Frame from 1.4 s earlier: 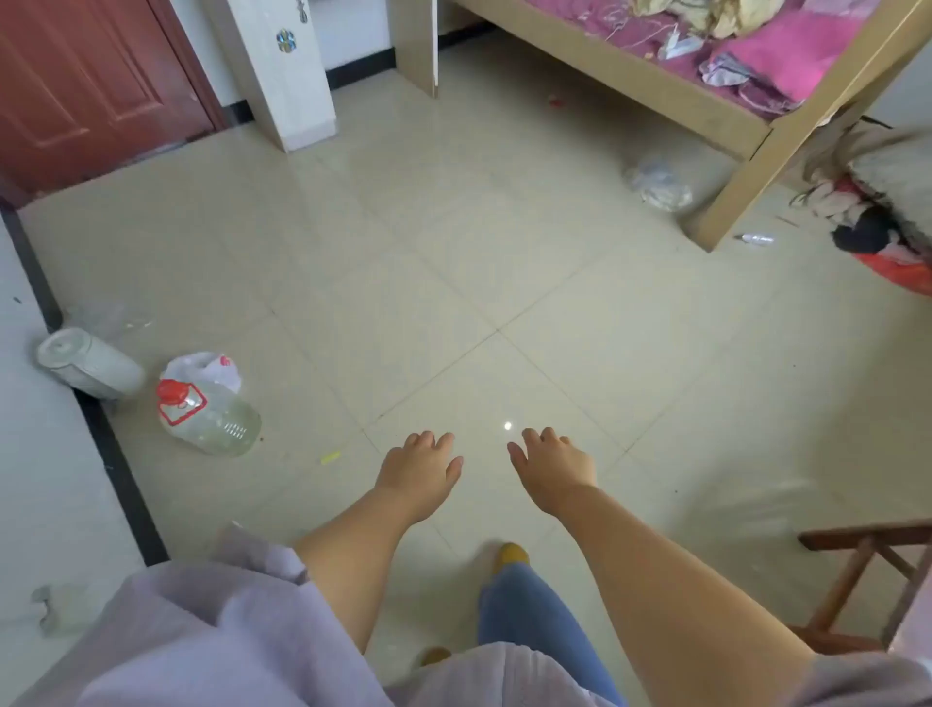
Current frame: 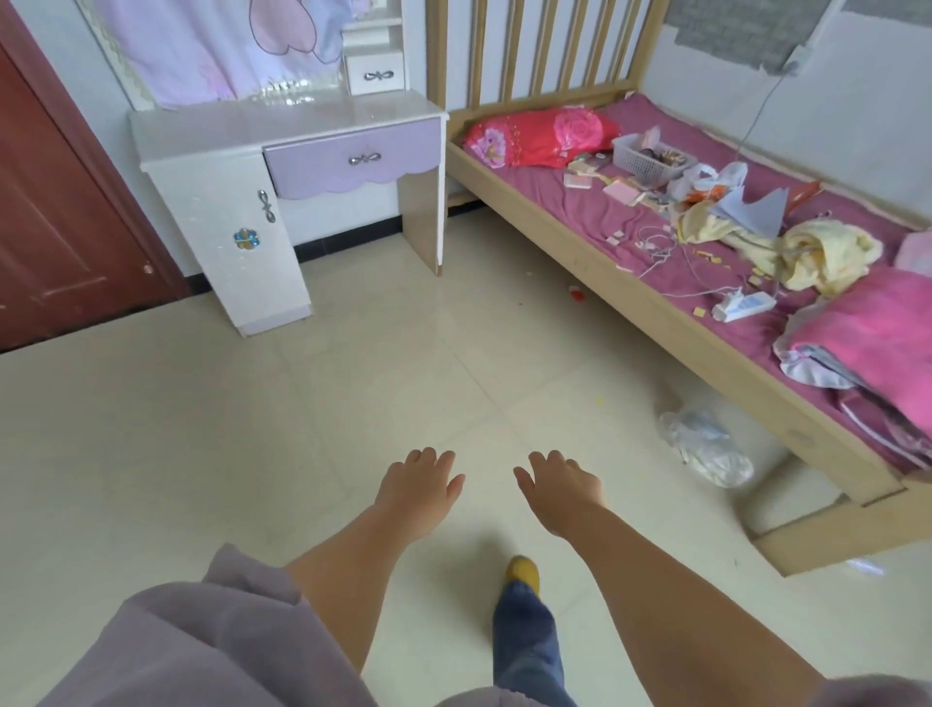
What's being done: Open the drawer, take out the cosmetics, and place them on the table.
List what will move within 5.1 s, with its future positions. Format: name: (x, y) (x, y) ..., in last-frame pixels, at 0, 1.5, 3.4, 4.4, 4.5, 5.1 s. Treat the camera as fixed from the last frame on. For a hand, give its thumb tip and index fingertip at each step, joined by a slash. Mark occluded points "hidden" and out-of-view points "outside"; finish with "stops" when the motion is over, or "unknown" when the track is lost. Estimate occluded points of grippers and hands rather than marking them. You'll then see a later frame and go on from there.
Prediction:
lilac-fronted drawer: (355, 159) (355, 159) (377, 178) (377, 162) stops
peach makeup tube: hidden hidden (405, 167) (406, 168) (403, 146) (372, 121)
dark red lip gloss with white cap: hidden hidden (406, 162) (411, 157) (411, 140) (375, 116)
left hand: (456, 473)/(446, 456) (366, 150)/(359, 158) (388, 189)/(389, 189) (401, 157)/(401, 155) (397, 137)/(398, 131) (363, 101)/(363, 104)
right hand: (520, 465)/(534, 462) (395, 148)/(398, 156) (401, 184)/(400, 191) (409, 149)/(407, 148) (409, 134)/(406, 129) (365, 98)/(366, 100)

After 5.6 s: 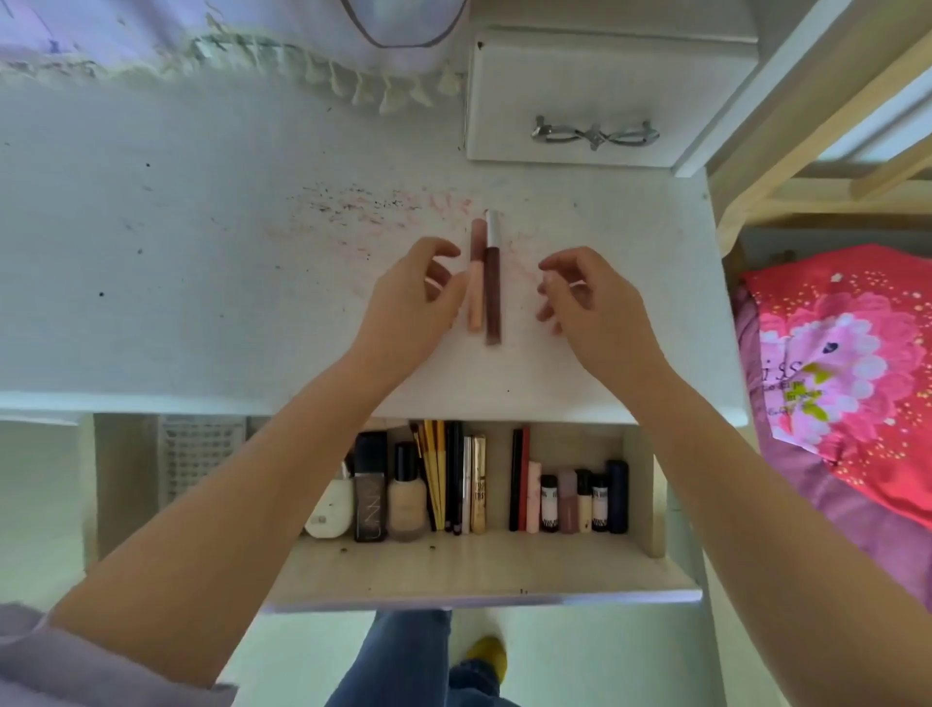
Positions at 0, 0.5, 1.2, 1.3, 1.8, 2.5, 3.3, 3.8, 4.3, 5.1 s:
gold mascara tube: (479, 484) (479, 484) (485, 486) (487, 484) (423, 429) (461, 276) stops
black eyeliner pen: (515, 478) (515, 478) (516, 486) (516, 492) (560, 455) (520, 284) (507, 284) stops
silver makeup pen: (467, 484) (467, 484) (467, 484) (467, 484) (467, 484) (467, 484) (487, 459) (436, 428) (440, 253) (439, 260)
red lip pencil: (524, 477) (524, 477) (524, 477) (524, 477) (524, 477) (524, 477) (521, 474) (548, 436) (531, 275) (519, 280)
left hand: (464, 271)/(462, 250) (473, 464)/(475, 421) (481, 454)/(483, 422) (485, 461)/(490, 427) (416, 392)/(434, 349) (465, 217)/(458, 201) (485, 467)/(469, 451) (450, 440)/(443, 421) (445, 229)/(429, 208) (466, 463)/(458, 434)
right hand: (548, 274)/(540, 266) (530, 453)/(517, 411) (529, 445)/(519, 416) (528, 449)/(522, 424) (591, 389)/(586, 380) (525, 216)/(524, 215) (516, 441)/(537, 433) (536, 415)/(538, 400) (523, 229)/(535, 216) (538, 469)/(543, 467)

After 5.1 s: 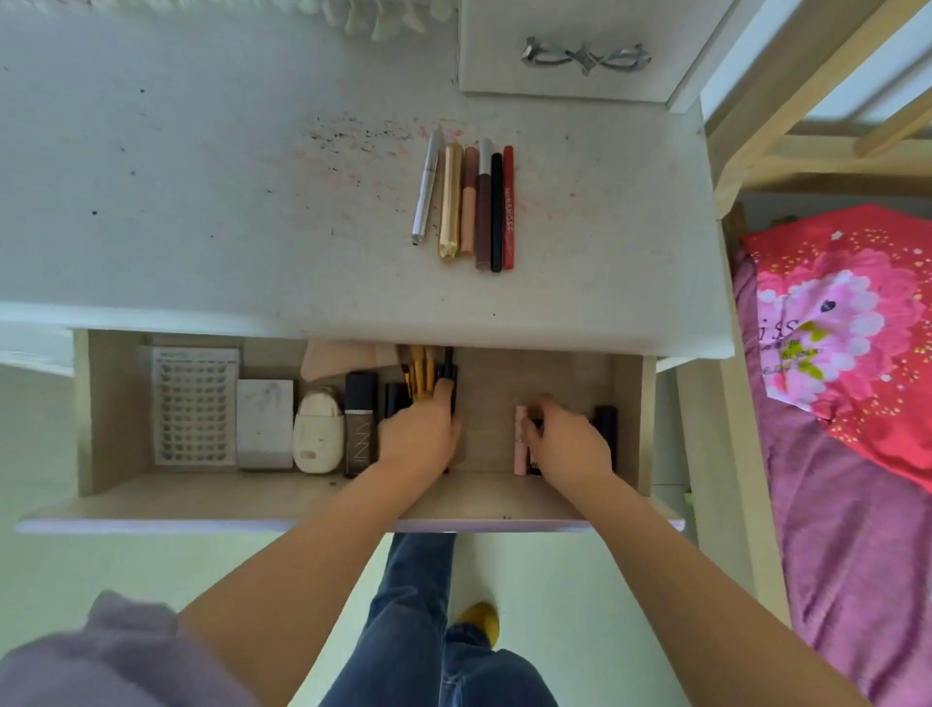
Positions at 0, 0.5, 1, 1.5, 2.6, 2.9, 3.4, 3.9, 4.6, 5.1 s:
slim black brow pen: (453, 388) (474, 396) (385, 158) (418, 169) (419, 180) stops
pale pink lip balm tube: (520, 440) (512, 429) (555, 217) (533, 219) (522, 207) stops
long black sharpened pencil: (449, 363) (449, 363) (449, 363) (449, 363) (469, 402) (395, 247) (409, 193) (405, 200) stops
white makeup stick with black ends: (538, 452) (538, 452) (538, 452) (538, 452) (522, 423) (585, 268) (554, 201) stops
thin black liner pencil: (428, 390) (428, 390) (428, 390) (428, 390) (428, 390) (428, 390) (428, 390) (428, 390) (475, 398) (347, 172)
dusty pink lip gloss bottle: (556, 447) (556, 447) (556, 447) (556, 447) (556, 447) (556, 447) (556, 447) (556, 447) (549, 417) (594, 197)
left hand: (455, 403)/(449, 377) (471, 403)/(460, 393) (399, 150)/(392, 156) (414, 159)/(407, 175) (453, 422)/(447, 420) (382, 318)/(393, 299) (406, 195)/(400, 189) (443, 414)/(439, 398) (473, 410)/(466, 404) (353, 161)/(348, 153)
right hand: (527, 410)/(533, 411) (510, 397)/(521, 410) (554, 160)/(561, 177) (534, 169)/(550, 161) (512, 425)/(525, 428) (578, 258)/(584, 255) (550, 183)/(568, 185) (557, 415)/(565, 410) (539, 408)/(547, 404) (601, 143)/(600, 150)

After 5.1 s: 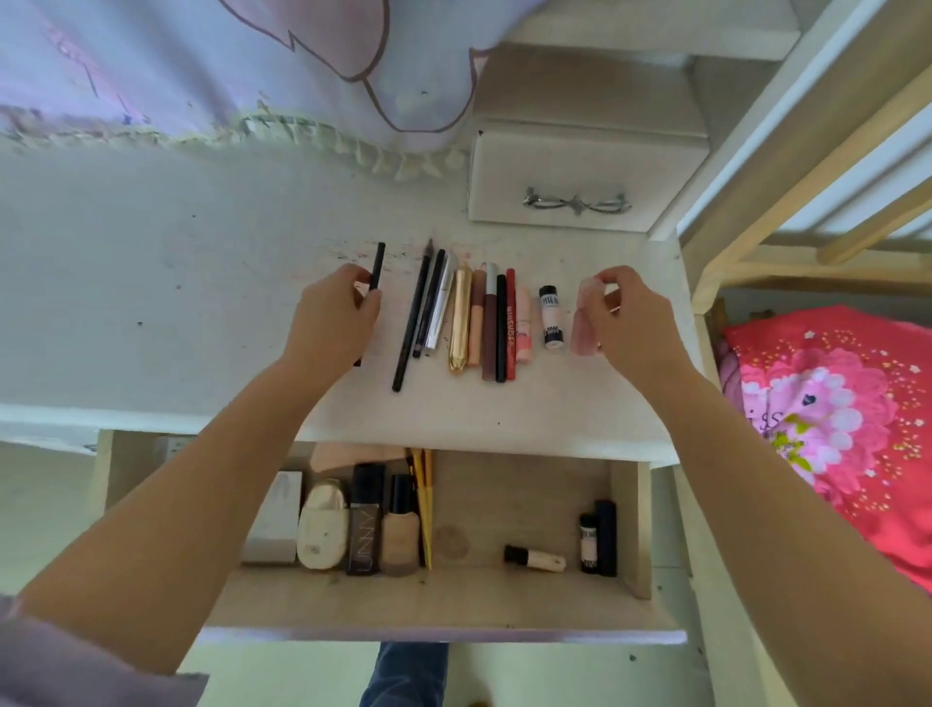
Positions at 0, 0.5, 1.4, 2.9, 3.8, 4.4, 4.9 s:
thin black liner pencil: (370, 294) (416, 321) stops
yellow brush with dark bristles: (428, 499) (428, 499) (455, 497) (409, 312) stops
beige concealer with black cap: (534, 558) (534, 558) (527, 562) (594, 316) stops
yellow brush with tan bristles: (421, 496) (421, 496) (421, 496) (426, 490) (400, 363) (400, 302) (400, 302)
white makeup stick with black ends: (588, 542) (588, 542) hidden hidden (621, 389) (619, 318) (619, 318)
left hand: (375, 284)/(370, 274) (396, 330)/(398, 327) (457, 501)/(450, 504) (427, 494)/(418, 482) (413, 373)/(410, 395) (389, 304)/(379, 322) (427, 500)/(415, 490)
right hand: (592, 277)/(591, 279) (596, 360)/(580, 360) (528, 548)/(528, 544) (588, 535)/(587, 514) (620, 366)/(629, 352) (644, 310)/(643, 309) (597, 544)/(595, 505)

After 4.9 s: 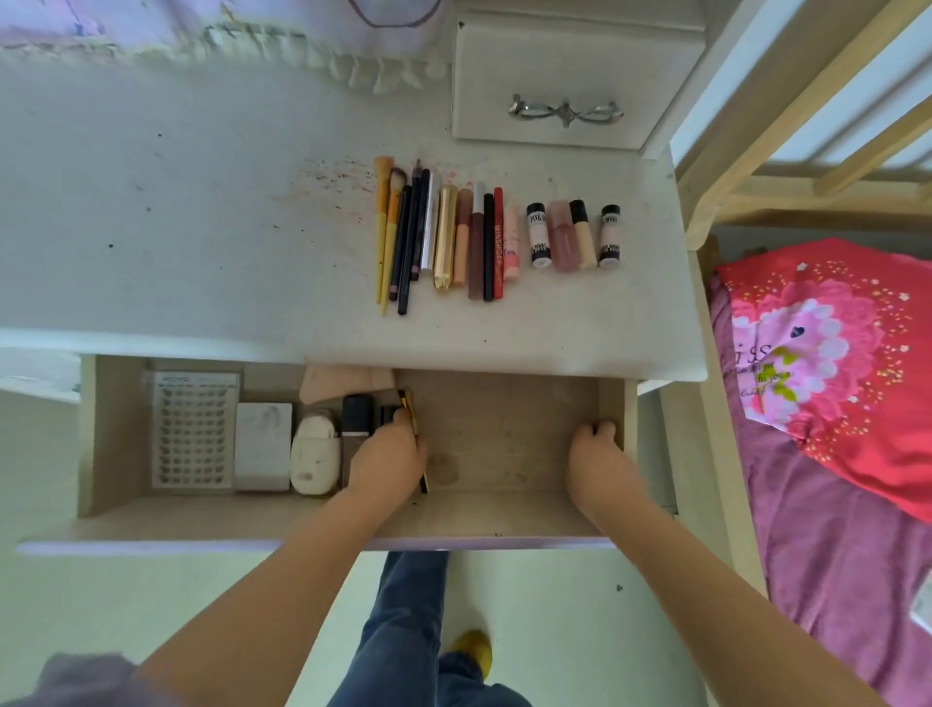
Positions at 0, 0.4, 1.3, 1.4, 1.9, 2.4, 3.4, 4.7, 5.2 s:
small thin yellow brush: (414, 427) (453, 412) (377, 226) (377, 226) (378, 233) stops
navy lipstick case: (594, 430) (610, 366) (641, 239) (633, 240) stops
beige foundation bottle with round black cap: (389, 415) (389, 415) (389, 415) (389, 415) (389, 415) (403, 445) (273, 466) (375, 89) (375, 89)
black brush with gold ferrule: (409, 423) (409, 423) (409, 423) (409, 423) (409, 423) (426, 441) (460, 425) (330, 212) (330, 212)
left hand: (418, 428)/(406, 421) (425, 440)/(431, 440) (372, 229)/(373, 214) (373, 225)/(372, 212) (385, 444)/(383, 432) (412, 463)/(393, 456) (326, 476)/(308, 449) (248, 198)/(256, 220) (330, 432)/(318, 405)
right hand: (584, 466)/(583, 432) (582, 455)/(571, 425) (637, 201)/(642, 200) (636, 199)/(646, 195) (420, 412)/(430, 424) (451, 400)/(462, 401) (481, 442)/(481, 443) (320, 354)/(314, 349) (352, 420)/(390, 415)

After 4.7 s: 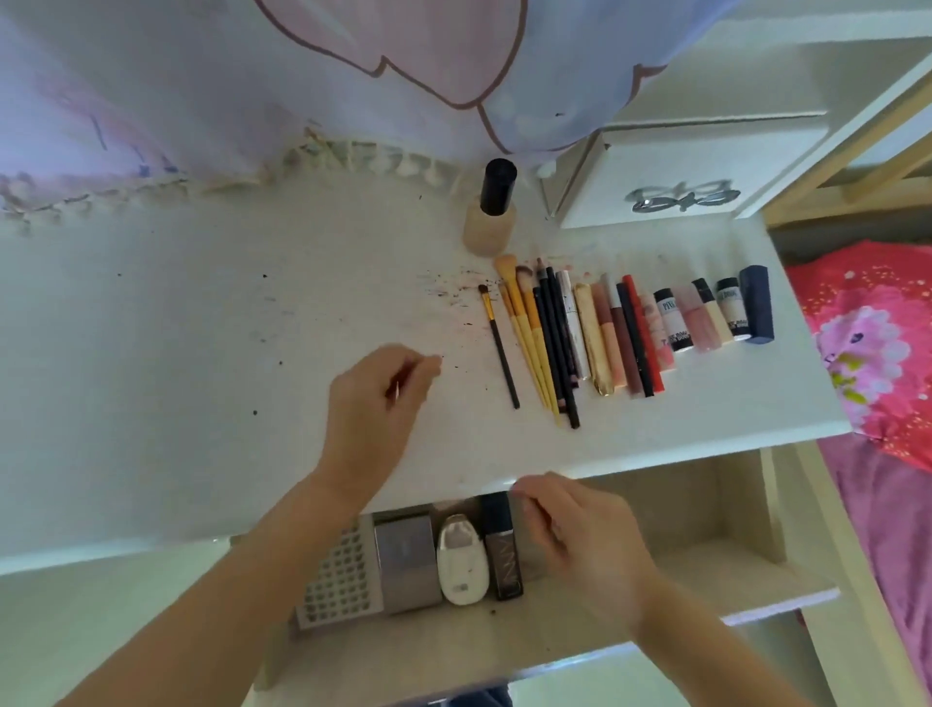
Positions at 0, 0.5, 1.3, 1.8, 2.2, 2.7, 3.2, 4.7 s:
white oval bottle: (462, 561) (473, 559) (403, 254) (414, 232) stops
square dark NARS foundation bottle: (501, 547) (500, 535) (475, 240) (463, 230) stops
silver rectangular compact: (408, 563) (408, 563) (408, 563) (408, 563) (408, 563) (424, 581) (392, 414) (409, 369)
peach wedge powder puff: (474, 490) (474, 490) (474, 490) (474, 490) (474, 490) (495, 543) (477, 378) (479, 344)
left hand: (431, 359)/(433, 375) (468, 534)/(444, 505) (411, 265)/(399, 241) (383, 300)/(364, 266) (404, 570)/(405, 520) (422, 555)/(423, 537) (387, 359)/(403, 334) (345, 586)/(316, 547)
right hand: (521, 499)/(508, 492) (486, 516)/(514, 499) (467, 252)/(486, 215) (514, 274)/(521, 243) (502, 513)/(471, 469) (504, 541)/(501, 522) (476, 377)/(480, 346) (366, 566)/(368, 577)

